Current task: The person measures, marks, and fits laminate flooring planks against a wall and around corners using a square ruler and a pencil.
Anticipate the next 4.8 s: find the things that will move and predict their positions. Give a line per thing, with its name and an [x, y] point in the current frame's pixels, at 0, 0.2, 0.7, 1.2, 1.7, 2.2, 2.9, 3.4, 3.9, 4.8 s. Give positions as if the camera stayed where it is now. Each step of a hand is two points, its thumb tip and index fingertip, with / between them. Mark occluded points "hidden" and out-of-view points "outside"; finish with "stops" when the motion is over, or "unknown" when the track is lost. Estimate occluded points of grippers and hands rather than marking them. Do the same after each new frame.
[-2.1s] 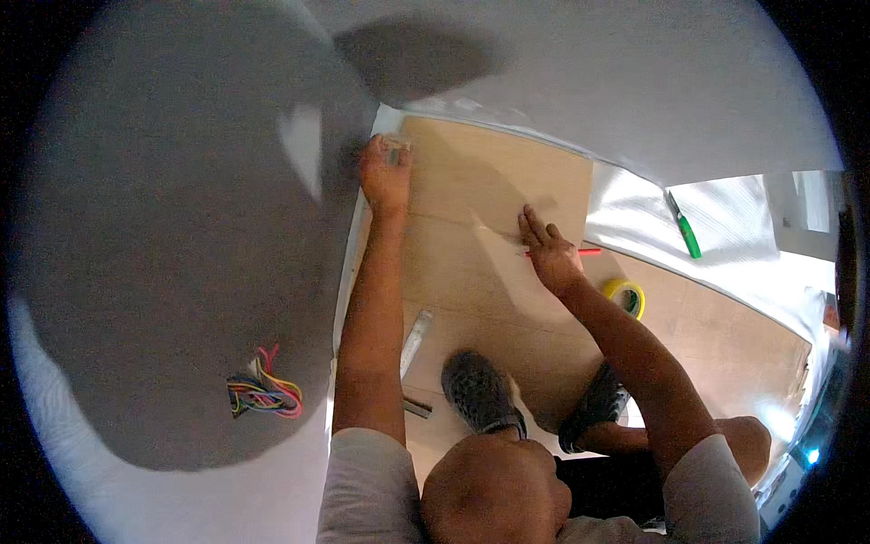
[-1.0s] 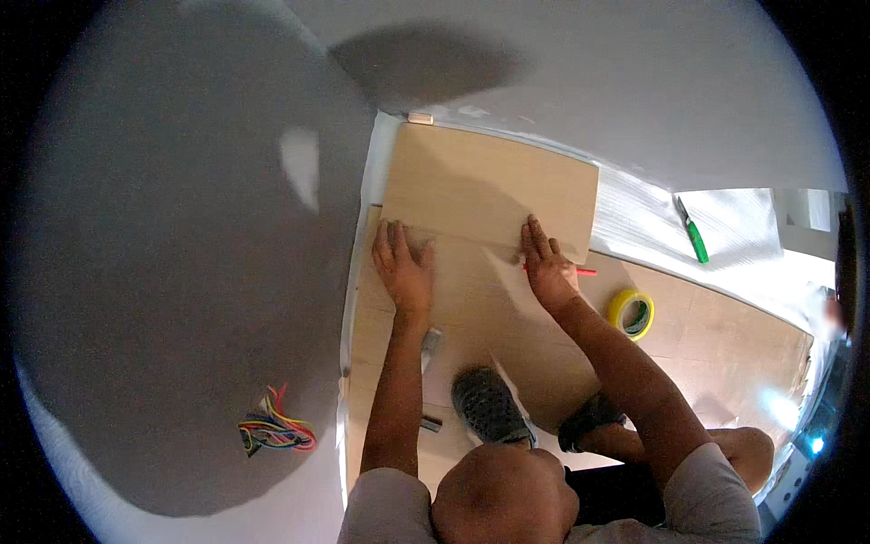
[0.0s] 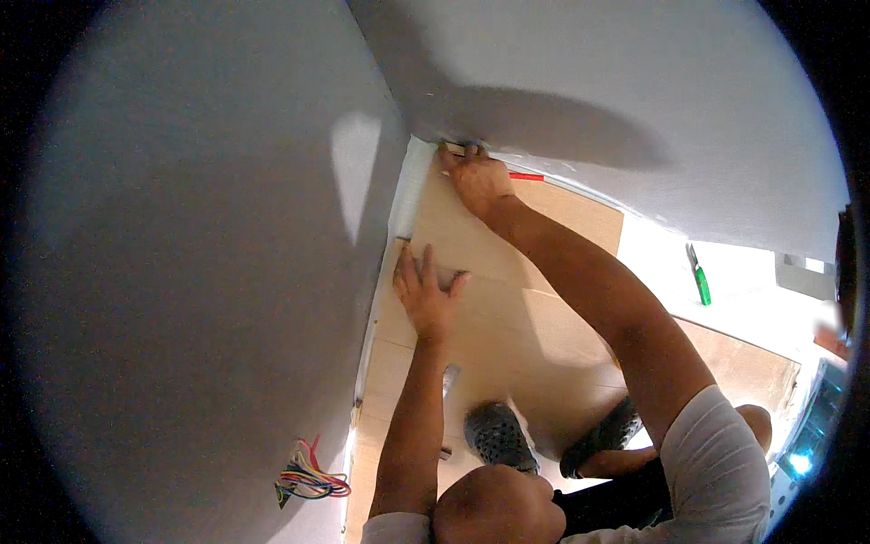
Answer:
short laminate plank: [514, 231] [511, 234] [498, 238] [498, 245] [509, 233] [510, 232] [513, 234] [526, 228] [521, 229] [523, 220]
red pencil: [506, 174] [505, 176] [494, 176] [508, 182] [507, 160] [504, 165] [513, 185] [481, 191] [470, 153] [540, 278]
right hand: [455, 171]/[442, 142] [461, 171]/[449, 143] [474, 164]/[450, 135] [462, 169]/[446, 135] [457, 161]/[452, 147] [459, 163]/[452, 145] [481, 172]/[480, 154] [443, 149]/[467, 164] [449, 148]/[474, 161] [498, 269]/[506, 238]

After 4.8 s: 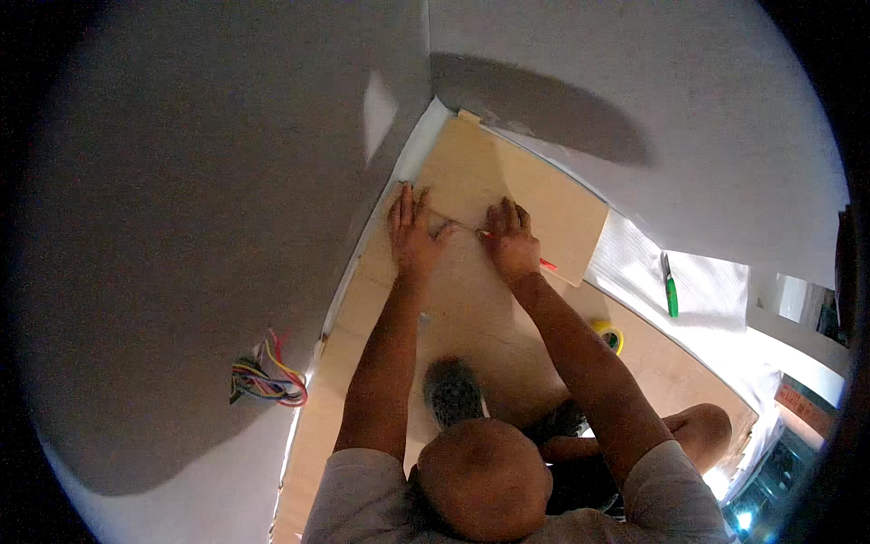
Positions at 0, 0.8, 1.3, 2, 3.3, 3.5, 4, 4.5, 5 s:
red pencil: [519, 252] [526, 251] [533, 256] [494, 161] [501, 210] stops
metal square ruler: [423, 322] [394, 342] [400, 240] [414, 184] stops
left hand: [449, 223]/[425, 188] [382, 367]/[367, 359] [399, 263]/[380, 250] [413, 219]/[397, 205] [420, 240]/[409, 211] [421, 242]/[410, 212] [418, 242]/[411, 215] stops
right hand: [482, 235]/[494, 209] [485, 238]/[496, 206] [496, 240]/[506, 211] [463, 147]/[464, 123] [473, 211]/[464, 175] [477, 210]/[464, 176] [470, 214]/[463, 177] stops

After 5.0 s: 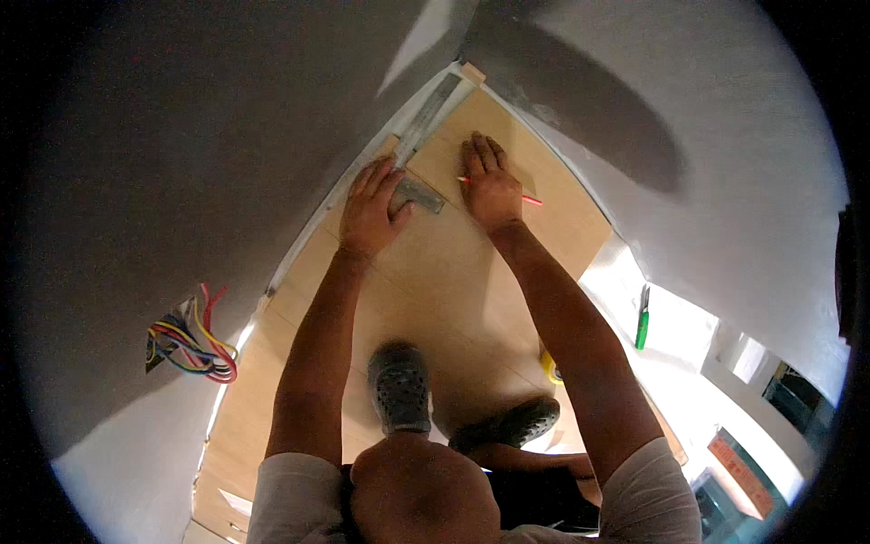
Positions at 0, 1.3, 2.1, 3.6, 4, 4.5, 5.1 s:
short laminate plank: [514, 177] [495, 231] [492, 231] [501, 233] [511, 229] stops
red pencil: [500, 190] [492, 228] [488, 228] [490, 227] [490, 225] [492, 143] [512, 161]
metal square ruler: [420, 128] [414, 201] [415, 197] [415, 197] [429, 177] stops
left hand: [405, 202]/[399, 170] [393, 276]/[401, 258] [392, 275]/[397, 255] [395, 273]/[398, 247] [410, 234]/[415, 202] stops
right hand: [469, 180]/[471, 144] [462, 220]/[443, 187] [459, 220]/[435, 185] [458, 218]/[434, 184] [448, 217]/[438, 186] [490, 146]/[498, 147] [478, 152]/[477, 148]

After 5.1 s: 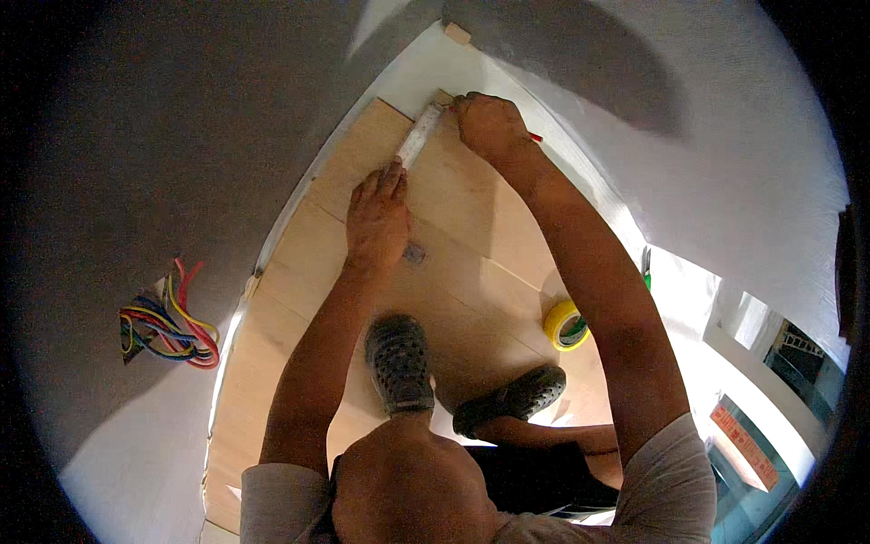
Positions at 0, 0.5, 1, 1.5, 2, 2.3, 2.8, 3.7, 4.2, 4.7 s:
short laminate plank: [500, 197] [498, 197] [465, 201] [454, 207] stops
red pencil: [500, 124] [552, 192] [544, 296] [515, 295] [521, 338] [523, 327] [527, 308] [558, 255] stops
metal square ruler: [413, 144] [412, 147] [374, 177] [527, 254] [538, 279] [541, 265] [548, 247] [561, 227] stops
small wooden spacer block: [457, 34] [457, 34] [457, 34] [457, 34] [429, 35] [554, 134] [590, 184] [600, 181] stops
left hand: [404, 201]/[401, 172] [391, 207]/[396, 173] [366, 228]/[370, 192] [501, 243]/[501, 233] [434, 43]/[415, 37] [553, 142]/[541, 121] [581, 177]/[576, 174] [569, 218]/[574, 215] [517, 246]/[535, 243] [507, 250]/[531, 242]
right hand: [464, 116]/[463, 113] [530, 169]/[536, 164] [522, 270]/[544, 260] [504, 291]/[509, 290] [517, 311]/[524, 317] [521, 301]/[527, 311] [527, 280]/[530, 288] [546, 257]/[549, 266] stops

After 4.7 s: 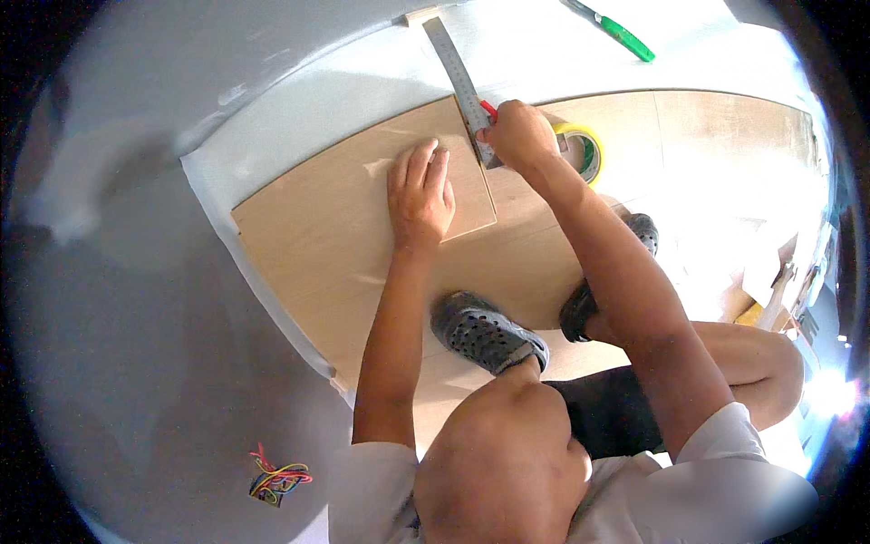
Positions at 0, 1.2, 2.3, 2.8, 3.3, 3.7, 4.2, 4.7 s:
short laminate plank: [360, 201] [364, 185] [365, 175] [365, 177] [364, 176] [364, 175] [364, 182] [365, 184]
red pencil: [492, 113] [524, 223] [532, 198] [531, 198] [529, 198] [523, 174] [517, 48] [509, 57]
metal square ruler: [464, 92] [492, 176] [493, 169] [492, 167] [490, 167] [492, 167] [492, 171] [494, 174]
left hand: [439, 179]/[444, 151] [445, 199]/[455, 170] [460, 168]/[476, 139] [459, 168]/[476, 141] [458, 166]/[476, 142] [457, 176]/[474, 144] [465, 173]/[476, 142] [467, 176]/[477, 143]
right hand: [480, 133]/[501, 131] [512, 226]/[523, 221] [514, 207]/[519, 199] [515, 209]/[524, 205] [514, 208]/[525, 203] [522, 180]/[522, 158] [479, 76]/[473, 77] [473, 83]/[471, 83]

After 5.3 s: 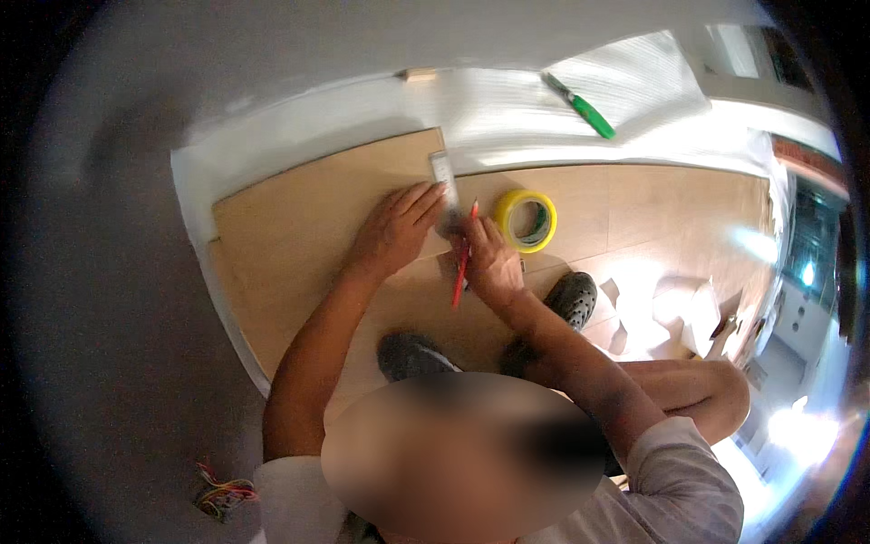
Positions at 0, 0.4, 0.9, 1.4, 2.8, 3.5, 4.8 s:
short laminate plank: [333, 215] [332, 216] [299, 196] hidden [625, 307] [614, 299] [626, 306]
red pencil: [465, 256] [441, 268] [621, 369] [570, 422] [682, 353] [626, 430] [660, 420]
metal square ruler: [450, 204] [462, 226] [651, 339] [594, 416] [590, 432] stops
long cardboard flooring box: [720, 333] [720, 333] [720, 333] [720, 333] [714, 362] [697, 395] [697, 392]
left hand: [431, 221]/[447, 195] [363, 211]/[373, 187] [309, 165]/[300, 132] [363, 182]/[351, 159] [643, 294]/[639, 283] [628, 289]/[633, 280] [630, 349]/[635, 351]
right hand: [467, 235]/[472, 214] [448, 259]/[453, 232] [631, 354]/[639, 340] [573, 423]/[579, 423] [679, 363]/[679, 360] [624, 427]/[629, 421] [651, 422]/[652, 423]

